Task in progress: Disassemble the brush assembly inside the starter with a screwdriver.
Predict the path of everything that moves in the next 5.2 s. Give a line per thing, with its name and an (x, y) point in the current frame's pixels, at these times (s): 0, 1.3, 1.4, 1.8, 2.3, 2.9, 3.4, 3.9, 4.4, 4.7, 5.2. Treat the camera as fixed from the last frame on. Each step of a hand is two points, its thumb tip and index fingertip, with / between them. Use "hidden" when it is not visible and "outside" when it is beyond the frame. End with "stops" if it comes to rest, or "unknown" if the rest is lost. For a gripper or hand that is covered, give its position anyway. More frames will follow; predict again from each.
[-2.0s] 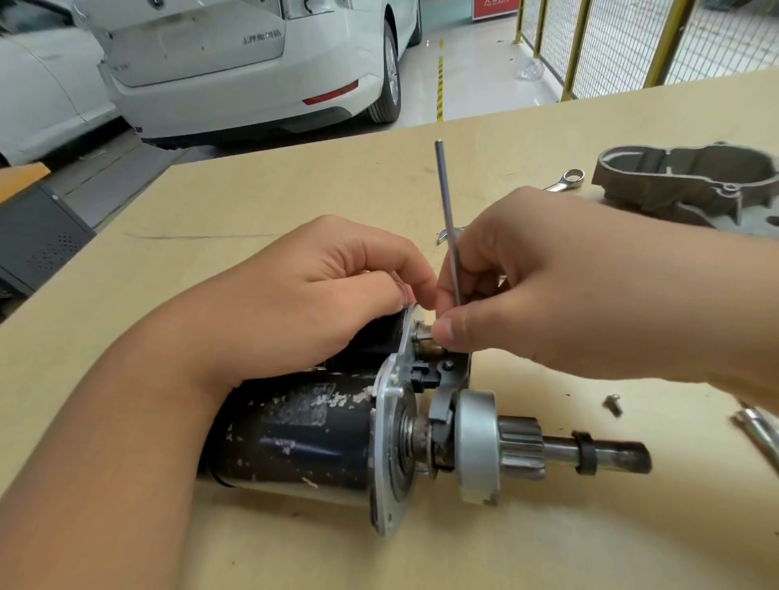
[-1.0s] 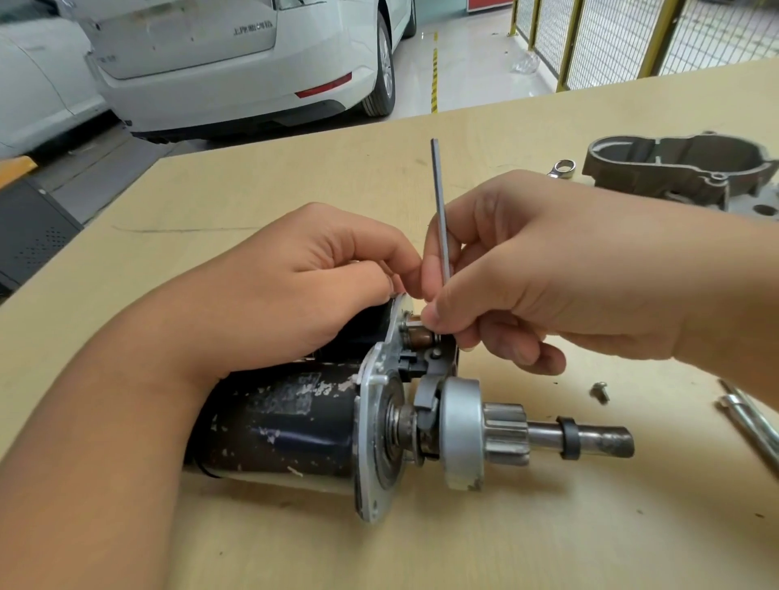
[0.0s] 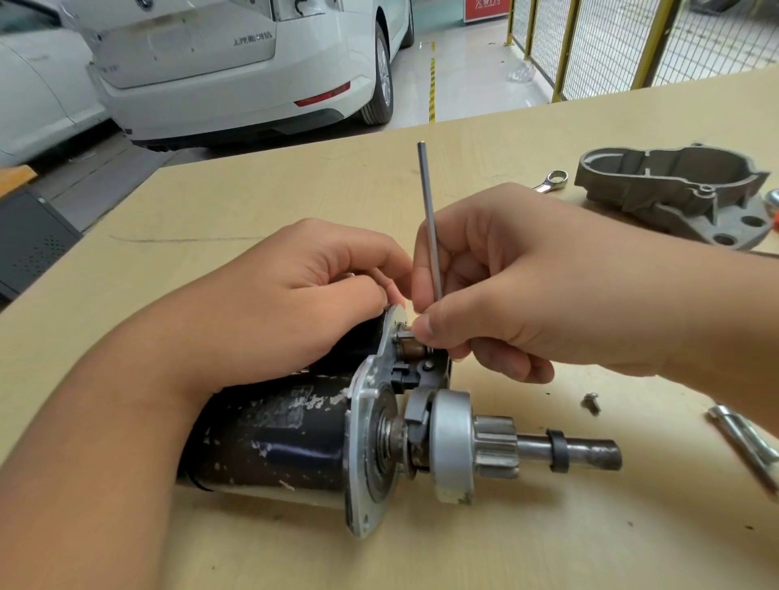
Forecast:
large hex key: (432, 238) (488, 319) (481, 321) (479, 325) (482, 328) (481, 327) (464, 324) (515, 277) (562, 234) (540, 302) (575, 319)
left hand: (381, 295)/(432, 316) (361, 328)/(419, 358) (361, 324)/(422, 359) (368, 322)/(413, 351) (382, 307)/(422, 325) (383, 303)/(418, 323) (401, 308)/(396, 333) (435, 319)/(458, 336) (407, 308)/(421, 313) (406, 326)/(421, 317) (407, 315)/(421, 315)
right hand: (429, 338)/(442, 326) (470, 315)/(466, 334) (469, 318)/(470, 337) (482, 330)/(491, 359) (483, 336)/(489, 364) (483, 329)/(476, 361) (458, 325)/(488, 352) (458, 319)/(476, 335) (545, 236)/(585, 244) (543, 303)/(555, 299) (588, 229)/(600, 229)

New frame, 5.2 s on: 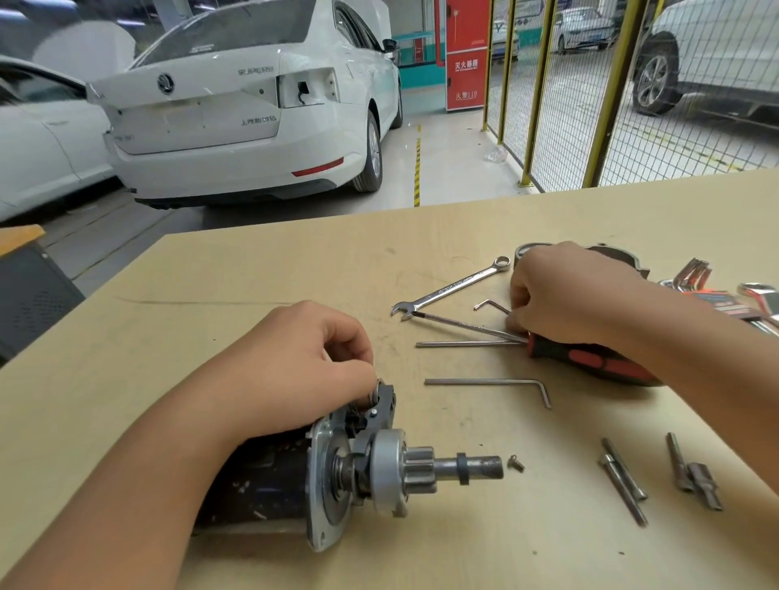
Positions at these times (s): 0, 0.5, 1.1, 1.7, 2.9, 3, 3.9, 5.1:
small thin hex key: (499, 308) (493, 282) (434, 341) (392, 401) (381, 398) (383, 397) (424, 391) (456, 380)
left hand: (366, 377)/(379, 376) (365, 379)/(385, 373) (364, 384)/(383, 378) (335, 367)/(365, 385) (340, 365)/(368, 385) (343, 366)/(371, 388) (395, 390)/(398, 389) (390, 384)/(395, 387)
right hand: (520, 307)/(528, 307) (507, 284)/(491, 274) (434, 333)/(459, 308) (412, 386)/(408, 400) (410, 389)/(396, 397) (406, 384)/(396, 397) (434, 340)/(488, 410) (439, 345)/(489, 358)

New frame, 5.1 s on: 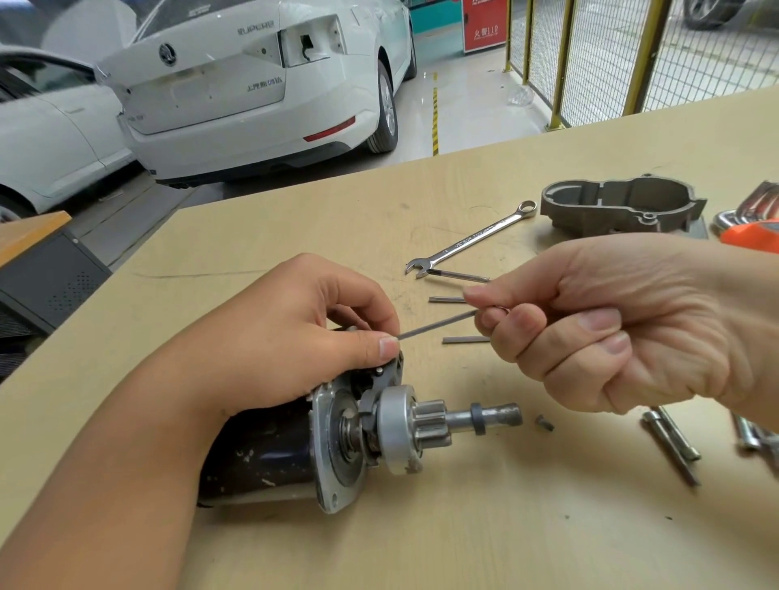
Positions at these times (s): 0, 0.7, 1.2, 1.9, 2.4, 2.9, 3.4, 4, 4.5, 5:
small thin hex key: (443, 322) (446, 319) (447, 319) (449, 317) (436, 321) (440, 314) (443, 316) (440, 312) (429, 317) (433, 335)
left hand: (401, 344)/(407, 346) (411, 336)/(421, 341) (405, 335)/(418, 338) (399, 337)/(407, 343) (397, 311)/(410, 331) (406, 332)/(411, 347) (402, 339)/(406, 353) (390, 335)/(402, 344) (394, 336)/(402, 341) (390, 342)/(402, 347)
right hand: (450, 297)/(509, 308) (463, 320)/(496, 328) (453, 278)/(516, 355) (456, 261)/(505, 343) (481, 318)/(475, 327) (464, 291)/(495, 322) (452, 257)/(468, 304) (473, 310)/(487, 332) (444, 291)/(502, 341) (456, 335)/(488, 333)

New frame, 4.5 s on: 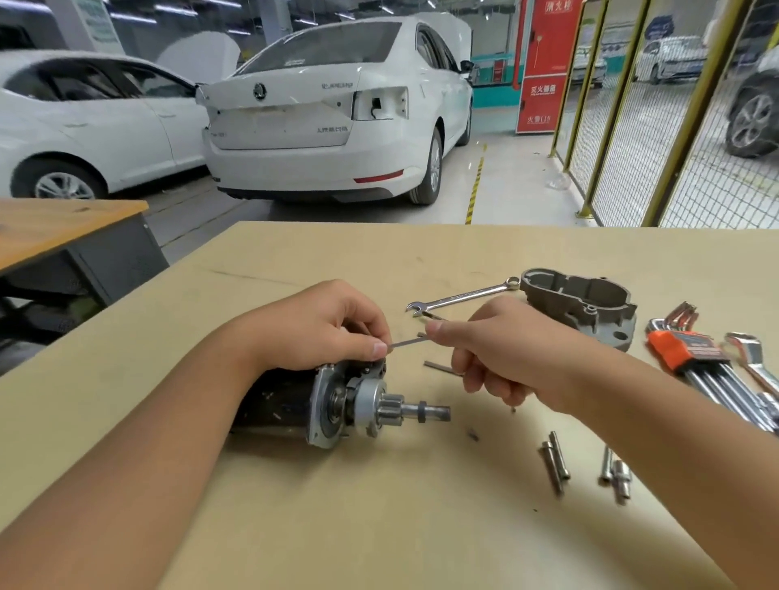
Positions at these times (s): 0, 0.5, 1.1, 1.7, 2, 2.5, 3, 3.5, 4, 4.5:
right hand: (423, 326)/(456, 371) (424, 358)/(445, 360) (434, 330)/(450, 365) (430, 322)/(445, 367) (429, 333)/(438, 363) (427, 307)/(454, 382) (434, 315)/(462, 373) (430, 328)/(456, 344) (421, 308)/(438, 359) (421, 337)/(436, 351)

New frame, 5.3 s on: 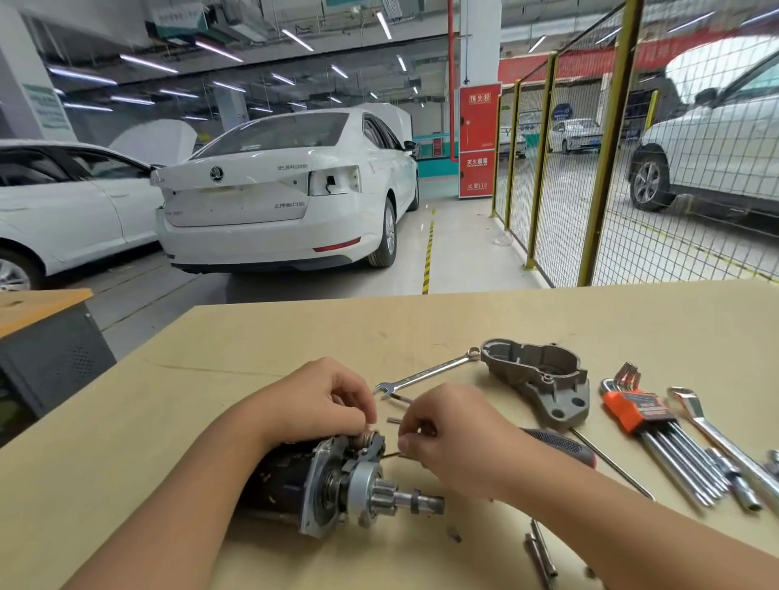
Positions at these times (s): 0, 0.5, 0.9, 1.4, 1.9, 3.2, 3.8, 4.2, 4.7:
small thin hex key: (392, 455) (412, 399) (385, 420) (380, 427) (376, 424) (377, 428) (374, 426) (374, 427) (400, 414)
left hand: (359, 428)/(377, 429) (366, 428)/(379, 423) (354, 422)/(371, 426) (356, 424)/(371, 426) (360, 424)/(368, 421) (356, 427)/(368, 429) (359, 427)/(367, 428) (360, 429)/(369, 432) (374, 422)/(377, 425)
right hand: (398, 434)/(398, 441) (437, 405)/(437, 422) (400, 414)/(413, 430) (391, 419)/(403, 428) (393, 412)/(403, 430) (395, 419)/(404, 437) (392, 422)/(403, 439) (385, 422)/(406, 439) (396, 374)/(420, 428)

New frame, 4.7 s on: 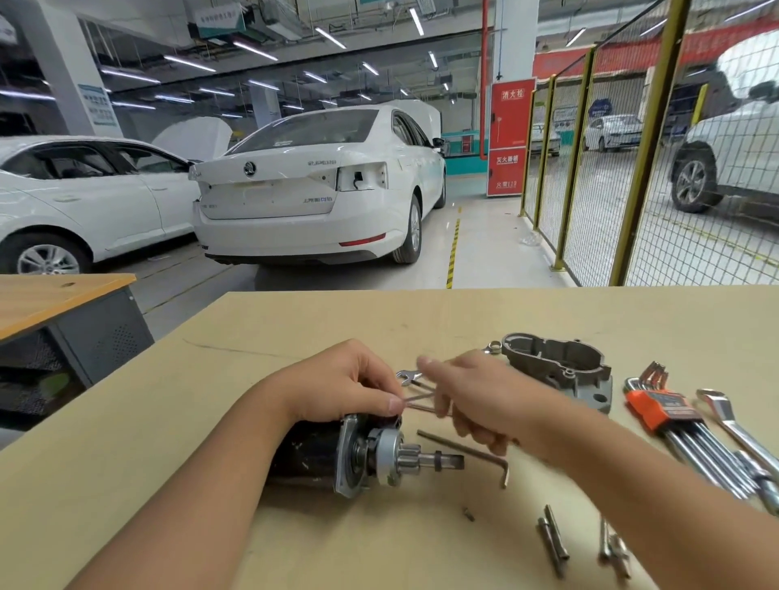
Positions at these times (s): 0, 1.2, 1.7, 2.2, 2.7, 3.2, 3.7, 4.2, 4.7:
black starter motor assembly: (342, 450) (342, 450) (329, 475) (325, 480) (329, 475) (336, 481) (380, 489) stops
small thin hex key: (419, 397) (429, 405) (425, 418) (423, 424) (406, 426) (405, 434) (431, 442) (427, 435) (417, 438)
left hand: (394, 404)/(396, 407) (389, 402)/(400, 409) (392, 418)/(400, 426) (395, 422)/(400, 431) (360, 384)/(376, 389) (356, 431)/(370, 414) (386, 432)/(394, 431) (387, 441)/(406, 421) (393, 438)/(398, 437)
right hand: (416, 358)/(438, 411) (412, 379)/(445, 397) (442, 449)/(444, 452) (430, 419)/(465, 444) (443, 429)/(448, 437) (421, 427)/(434, 445) (431, 448)/(458, 449) (441, 437)/(450, 451) (421, 428)/(431, 449)

